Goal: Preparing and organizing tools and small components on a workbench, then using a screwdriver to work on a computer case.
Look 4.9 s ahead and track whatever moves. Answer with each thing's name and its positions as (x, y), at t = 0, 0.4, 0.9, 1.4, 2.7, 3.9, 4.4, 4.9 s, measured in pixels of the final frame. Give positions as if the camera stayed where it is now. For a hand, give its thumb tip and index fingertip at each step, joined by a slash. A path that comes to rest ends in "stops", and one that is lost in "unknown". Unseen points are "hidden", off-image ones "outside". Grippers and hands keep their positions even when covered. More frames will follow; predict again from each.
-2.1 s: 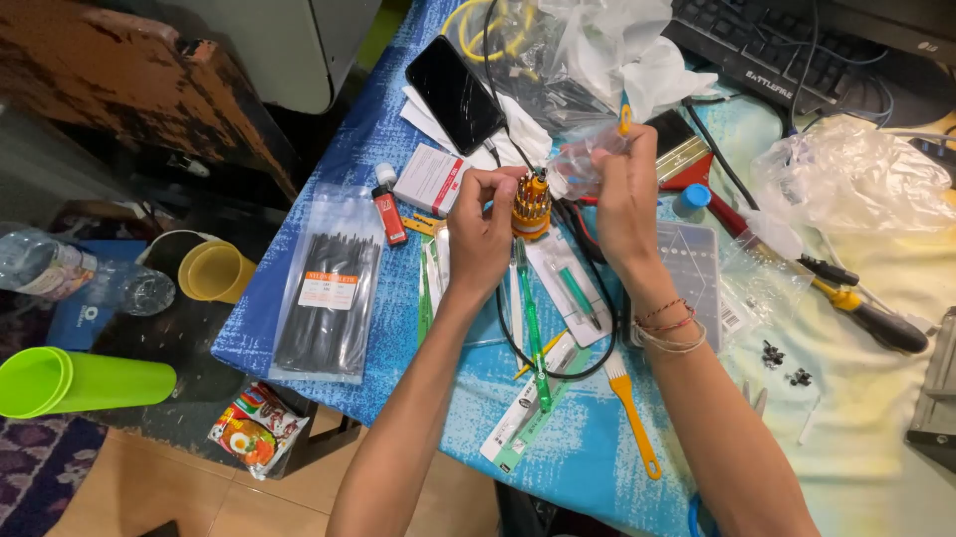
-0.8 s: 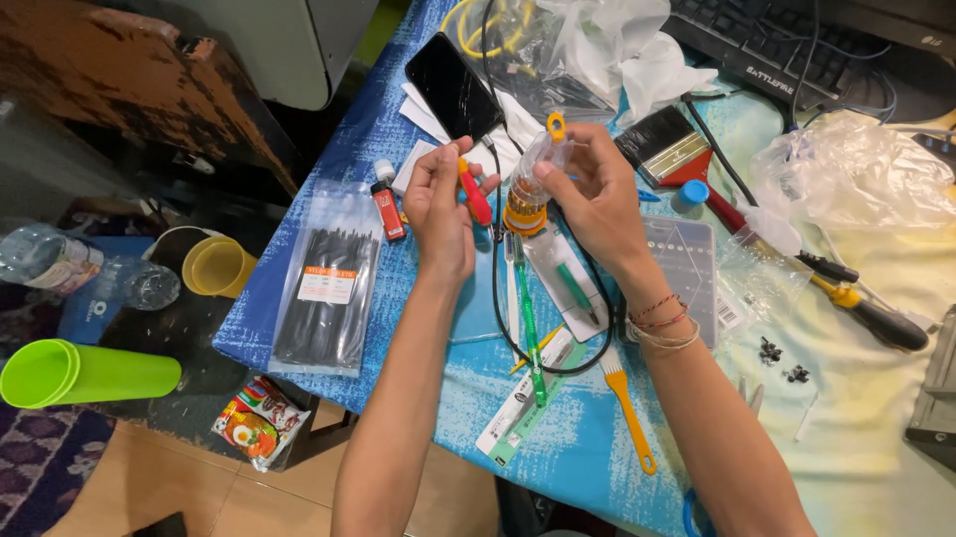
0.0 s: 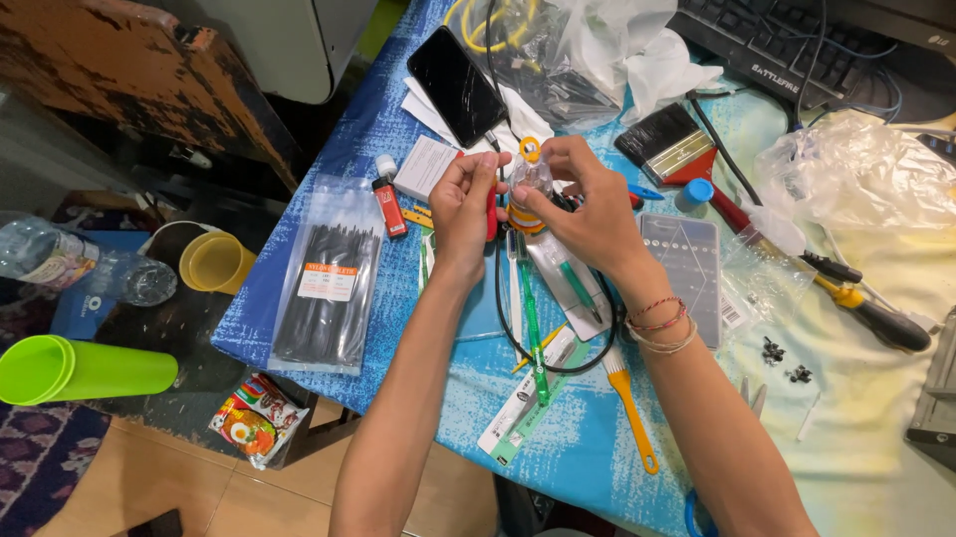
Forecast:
left hand: (491, 155)/(500, 159) (495, 158)/(503, 164) (498, 160)/(505, 168) (505, 166)/(510, 172) (503, 163)/(507, 169) (500, 173)/(506, 178) stops
right hand: (514, 191)/(541, 160) (521, 183)/(545, 157) (514, 202)/(541, 168) (526, 199)/(542, 162) (516, 204)/(539, 171) (539, 205)/(529, 164) (556, 199)/(526, 144) (530, 192)/(529, 158)

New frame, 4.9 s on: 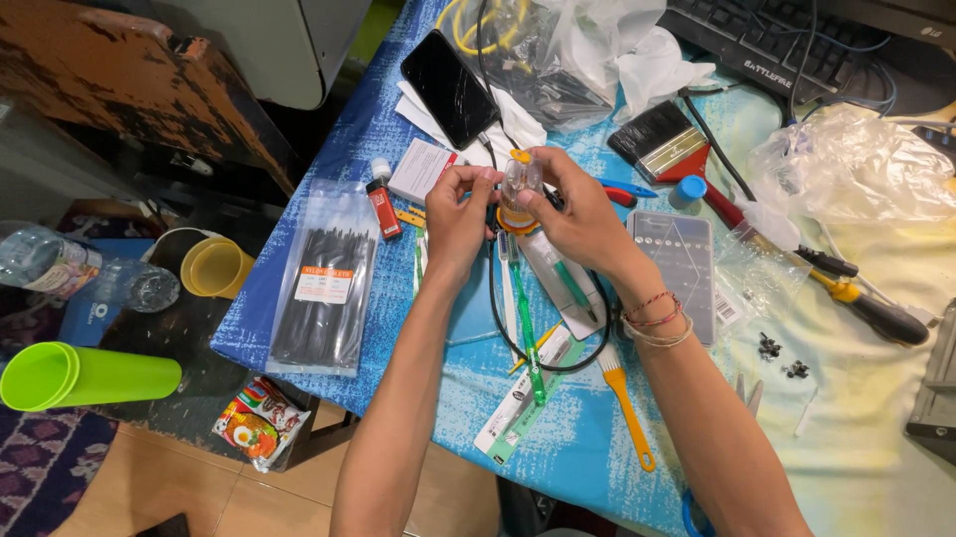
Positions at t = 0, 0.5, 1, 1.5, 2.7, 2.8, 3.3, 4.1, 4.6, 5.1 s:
left hand: (486, 172)/(494, 177) (486, 173)/(494, 179) (490, 172)/(495, 178) (489, 172)/(495, 178) (491, 172)/(495, 178) (492, 170)/(496, 177) (486, 168)/(493, 173) (476, 156)/(482, 161) (479, 155)/(483, 160) (492, 161)/(494, 167)
right hand: (520, 193)/(518, 158) (506, 208)/(532, 171) (511, 215)/(541, 173) (512, 217)/(536, 174) (511, 214)/(524, 176) (505, 220)/(526, 182) (500, 204)/(534, 176) (501, 210)/(537, 166) (499, 217)/(533, 179) (510, 224)/(539, 186)

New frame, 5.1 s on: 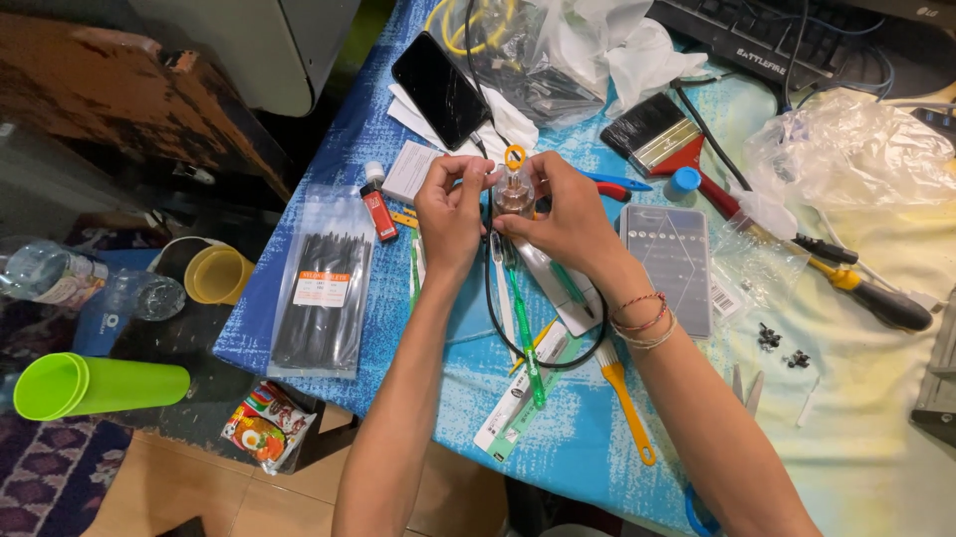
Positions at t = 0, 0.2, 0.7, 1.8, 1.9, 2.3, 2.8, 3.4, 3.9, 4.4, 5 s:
clear plastic cover with yellow ring: (514, 188) (516, 186) (518, 176) (540, 154) (534, 151) (512, 175) stops
orange screwdriver bit holder: (512, 213) (514, 213) (512, 214) (523, 199) (518, 195) (513, 210) (513, 202) stops
red and yellow screwdriver handle: hidden hidden hidden hidden hidden hidden hidden (787, 326) (807, 388) (853, 406) (800, 391)
small metal screwdriver bit: hidden hidden hidden hidden hidden hidden hidden hidden hidden (806, 360) (736, 387)
left hand: (480, 161)/(483, 167) (476, 161)/(481, 168) (468, 161)/(474, 168) (479, 162)/(485, 172) (475, 162)/(480, 171) (468, 158)/(477, 166) (595, 218)/(607, 232) (793, 301)/(788, 310) (819, 333)/(820, 347) (813, 346)/(807, 355) (746, 385)/(734, 367)
right hand: (501, 223)/(529, 184) (501, 224)/(526, 181) (513, 201)/(523, 165) (555, 150)/(541, 159) (540, 152)/(537, 150) (515, 189)/(526, 152) (635, 230)/(620, 217) (811, 349)/(818, 305) (829, 386)/(838, 343) (846, 408)/(826, 378) (801, 380)/(775, 364)

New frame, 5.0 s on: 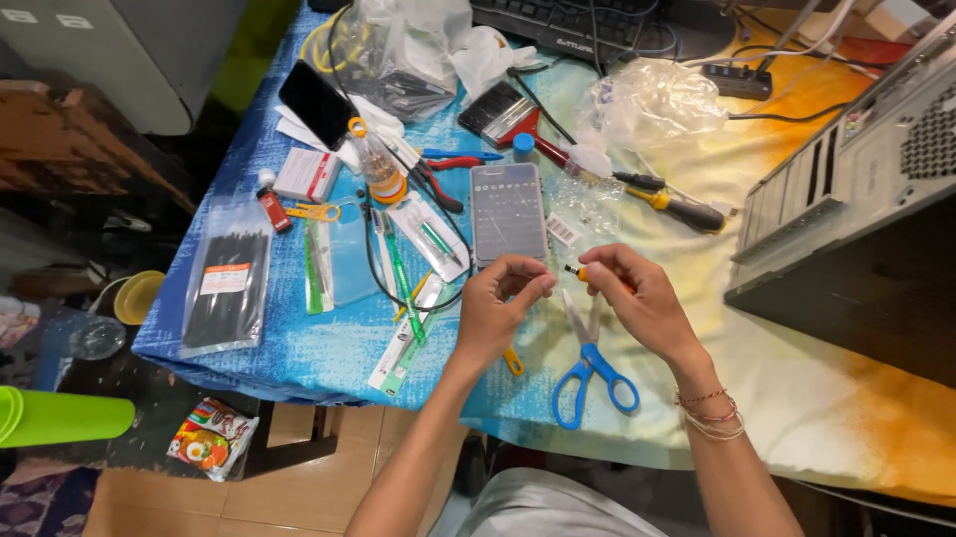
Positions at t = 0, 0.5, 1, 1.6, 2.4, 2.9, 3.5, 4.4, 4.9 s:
clear plastic cover with yellow ring: (373, 155) (373, 155) (367, 155) (369, 149) (292, 136) (295, 134) (308, 135) (345, 149) (369, 164)
orange screwdriver bit holder: (387, 185) (387, 185) (373, 184) (359, 170) (313, 162) (313, 162) (313, 162) (313, 162) (353, 181)
red and yellow screwdriver handle: (596, 277) (473, 209) (410, 155) (405, 174) (410, 161) (392, 166) (385, 158) (420, 139) (420, 151)
small metal screwdriver bit: (547, 283) (427, 246) (389, 169) (384, 162) (379, 154) (353, 159) (351, 156) hidden hidden
left hand: (552, 279)/(544, 268) (429, 256)/(445, 256) (387, 181)/(339, 145) (381, 168)/(360, 147) (300, 137)/(314, 137) (313, 136)/(327, 152) (324, 142)/(330, 142) (369, 163)/(346, 149) (396, 206)/(365, 181)
right hand: (592, 267)/(578, 262) (465, 216)/(459, 222) (398, 174)/(392, 147) (383, 187)/(388, 157) (391, 166)/(381, 152) (356, 160)/(351, 153) (354, 150)/(345, 148) (399, 128)/(395, 124) (399, 156)/(391, 151)

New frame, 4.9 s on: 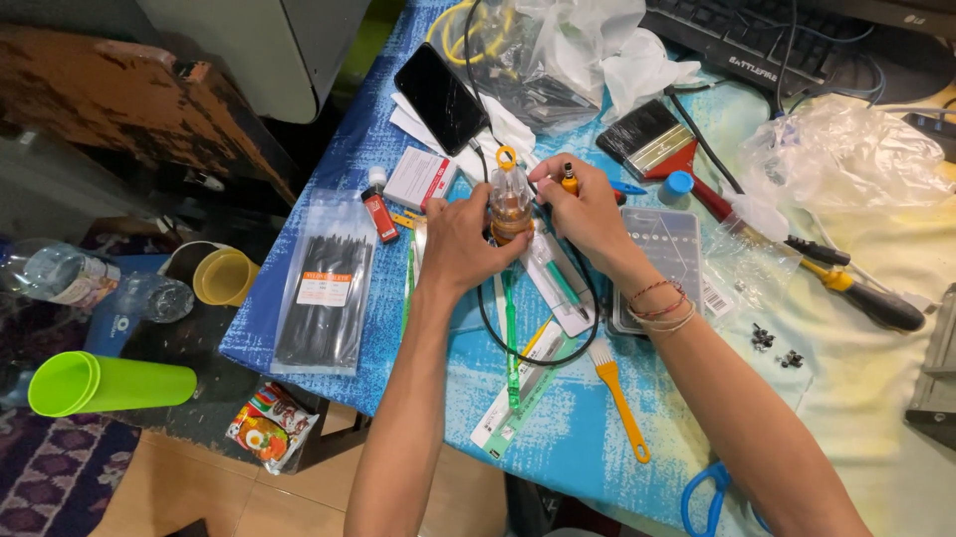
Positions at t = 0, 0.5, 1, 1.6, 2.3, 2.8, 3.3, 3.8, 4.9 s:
clear plastic cover with yellow ring: (508, 189) (506, 174) (507, 175) (509, 168) (507, 164) (512, 166) (509, 179) stops
orange screwdriver bit holder: (511, 225) (509, 208) stops
red and yellow screwdriver handle: (569, 183) (560, 193) (562, 190) (602, 198) (541, 245) (537, 261) (584, 213) (627, 223) (892, 372)
green toothbrush: (511, 336) (511, 336) (511, 336) (511, 336) (511, 336) (538, 339) stops
left hand: (529, 242)/(497, 207) (522, 208)/(494, 175) (524, 212)/(491, 180) (527, 209)/(498, 170) (515, 200)/(496, 162) (523, 205)/(502, 167) (517, 220)/(495, 196) (569, 231)/(572, 222) (922, 367)/(936, 357)
right hand: (543, 185)/(534, 177) (544, 199)/(520, 177) (540, 198)/(533, 186) (562, 200)/(565, 193) (525, 259)/(514, 239) (523, 274)/(548, 293) (540, 219)/(547, 211) (592, 225)/(586, 221) (928, 365)/(866, 365)

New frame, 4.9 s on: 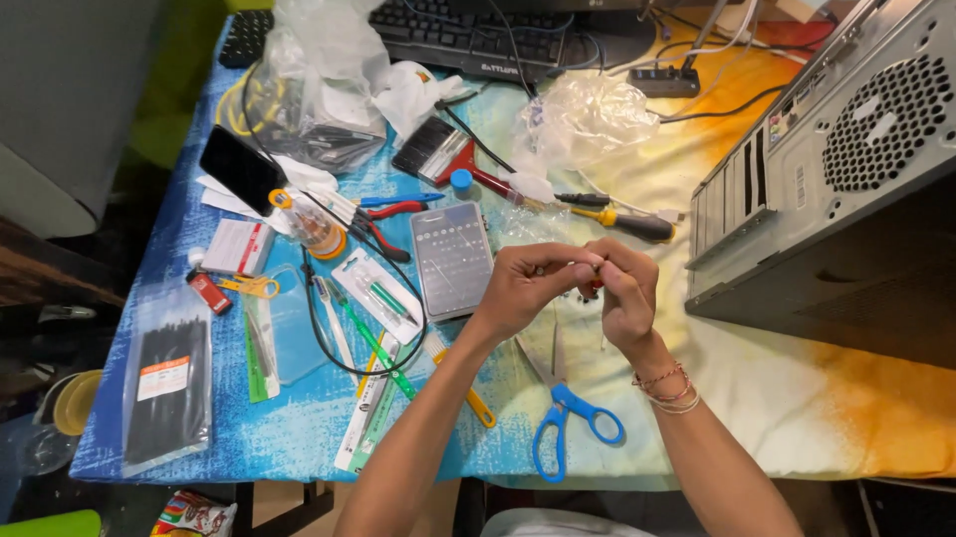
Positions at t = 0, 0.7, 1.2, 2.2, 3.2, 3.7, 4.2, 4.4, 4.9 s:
clear plastic cover with yellow ring: (302, 218) (302, 218) (302, 218) (309, 214) (343, 178) stops
red and yellow screwdriver handle: (592, 282) (584, 283) (480, 262) (320, 230) (345, 191) stops
left hand: (596, 271)/(602, 261) (585, 273)/(589, 253) (381, 230)/(380, 217) (268, 229)/(275, 223) (315, 230)/(309, 220) (311, 228)/(308, 223) (304, 235)/(303, 231) stops
right hand: (604, 268)/(580, 283) (593, 265)/(573, 282) (412, 233)/(406, 259) (288, 236)/(292, 208) (302, 171)/(332, 170) stops

